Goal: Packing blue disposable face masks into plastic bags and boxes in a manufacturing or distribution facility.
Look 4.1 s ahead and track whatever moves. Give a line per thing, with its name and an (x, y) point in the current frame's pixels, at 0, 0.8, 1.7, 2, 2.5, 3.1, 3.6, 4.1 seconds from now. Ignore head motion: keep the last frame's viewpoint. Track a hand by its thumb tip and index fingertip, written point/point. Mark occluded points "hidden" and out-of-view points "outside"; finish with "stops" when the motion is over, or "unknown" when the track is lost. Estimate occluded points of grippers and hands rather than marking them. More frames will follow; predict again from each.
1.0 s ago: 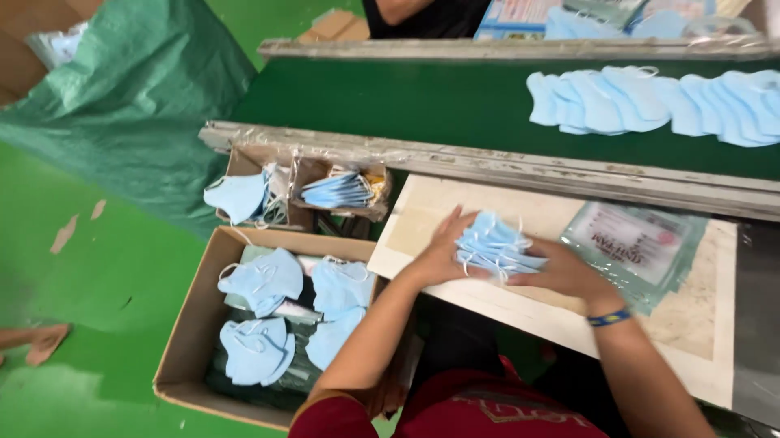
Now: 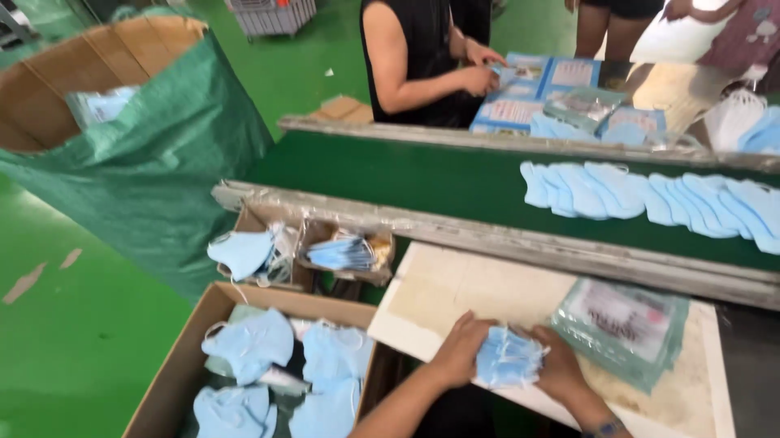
stack of blue face masks: (508, 358) (533, 395) (572, 429) (548, 362) (561, 308) outside outside (576, 411)
clear printed plastic bag: (622, 322) (622, 322) (620, 322) (618, 337) (605, 307) (561, 432) (566, 429) (576, 402)
left hand: (490, 348)/(496, 315) (516, 415)/(528, 376) (565, 423)/(578, 394) (541, 356)/(544, 340) (546, 338)/(551, 323) (565, 415)/(561, 389) (549, 408)/(539, 403) (532, 382)/(524, 371)
right hand: (525, 354)/(531, 326) (527, 420)/(523, 396) (592, 329)/(578, 320) (593, 350)/(579, 337) (546, 356)/(549, 318) (584, 407)/(578, 398) (605, 412)/(603, 405) (626, 383)/(623, 372)

